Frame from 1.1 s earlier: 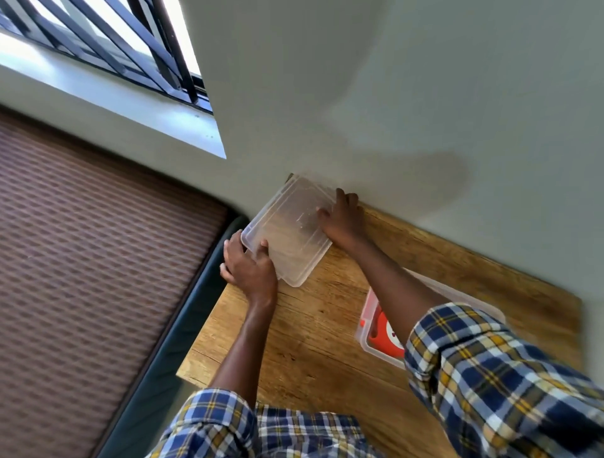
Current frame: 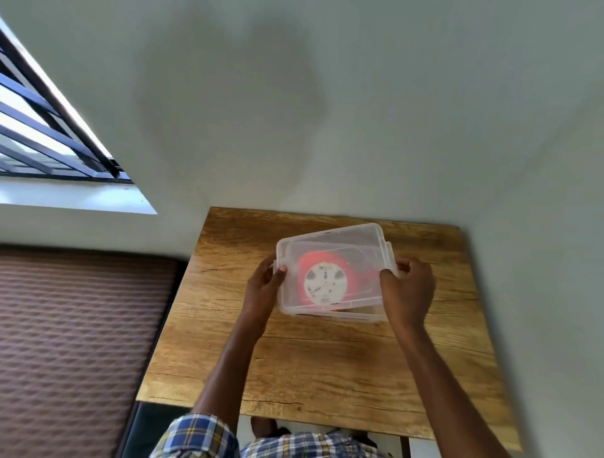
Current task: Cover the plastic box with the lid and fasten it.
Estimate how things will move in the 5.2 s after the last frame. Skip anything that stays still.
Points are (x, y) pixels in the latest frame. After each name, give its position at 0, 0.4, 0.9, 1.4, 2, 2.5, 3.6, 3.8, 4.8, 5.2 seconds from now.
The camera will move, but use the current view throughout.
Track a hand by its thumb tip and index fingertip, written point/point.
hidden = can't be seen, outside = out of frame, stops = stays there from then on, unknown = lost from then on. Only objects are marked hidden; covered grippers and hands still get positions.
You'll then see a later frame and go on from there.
clear plastic lid: (331, 268) (343, 275) (337, 276) (339, 276) (341, 276) (339, 277) (331, 265) (333, 265) (333, 265) (339, 263)
clear plastic box with red latches, holding a red cord reel: (335, 281) (335, 281) (335, 281) (335, 281) (335, 281) (335, 281) (332, 271) (335, 271) (335, 270) (340, 268)
left hand: (284, 267)/(283, 254) (299, 261)/(289, 254) (284, 266)/(291, 268) (297, 268)/(286, 260) (293, 268)/(287, 260) (291, 265)/(289, 259) (287, 258)/(282, 266) (294, 269)/(275, 266) (287, 265)/(274, 275) (298, 258)/(288, 249)
right hand: (382, 272)/(393, 262) (390, 285)/(400, 270) (384, 280)/(399, 266) (365, 275)/(382, 247) (323, 258)/(329, 233) (365, 262)/(380, 240) (387, 264)/(399, 264) (335, 261)/(337, 242) (290, 247)/(274, 248) (326, 258)/(317, 240)

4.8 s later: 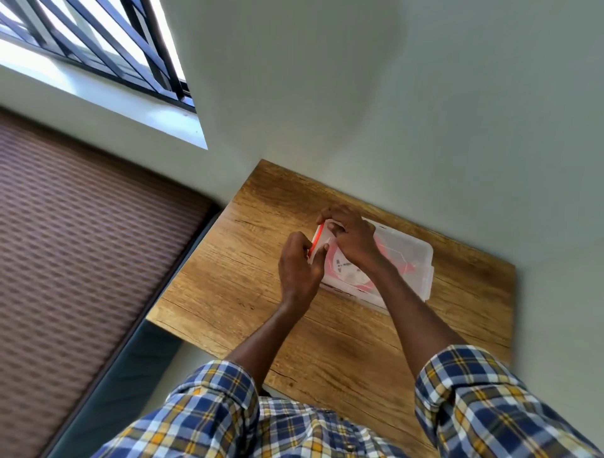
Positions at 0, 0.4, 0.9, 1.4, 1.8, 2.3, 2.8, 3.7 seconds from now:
clear plastic lid: (373, 262) (380, 262) (374, 263) (374, 264) (371, 264) (366, 259) (295, 218) (272, 186)
clear plastic box with red latches, holding a red cord reel: (371, 266) (380, 266) (377, 269) (378, 269) (374, 269) (368, 266) (293, 221) (265, 191)
left hand: (325, 244)/(310, 251) (339, 241)/(331, 228) (446, 276)/(438, 269) (444, 267)/(439, 273) (430, 266)/(435, 272) (391, 231)/(376, 228) (266, 200)/(270, 208) (249, 168)/(245, 156)
right hand: (333, 227)/(318, 223) (367, 251)/(365, 230) (425, 290)/(412, 303) (413, 291)/(429, 299) (413, 292)/(430, 304) (419, 281)/(436, 297) (304, 233)/(332, 212) (298, 203)/(321, 194)

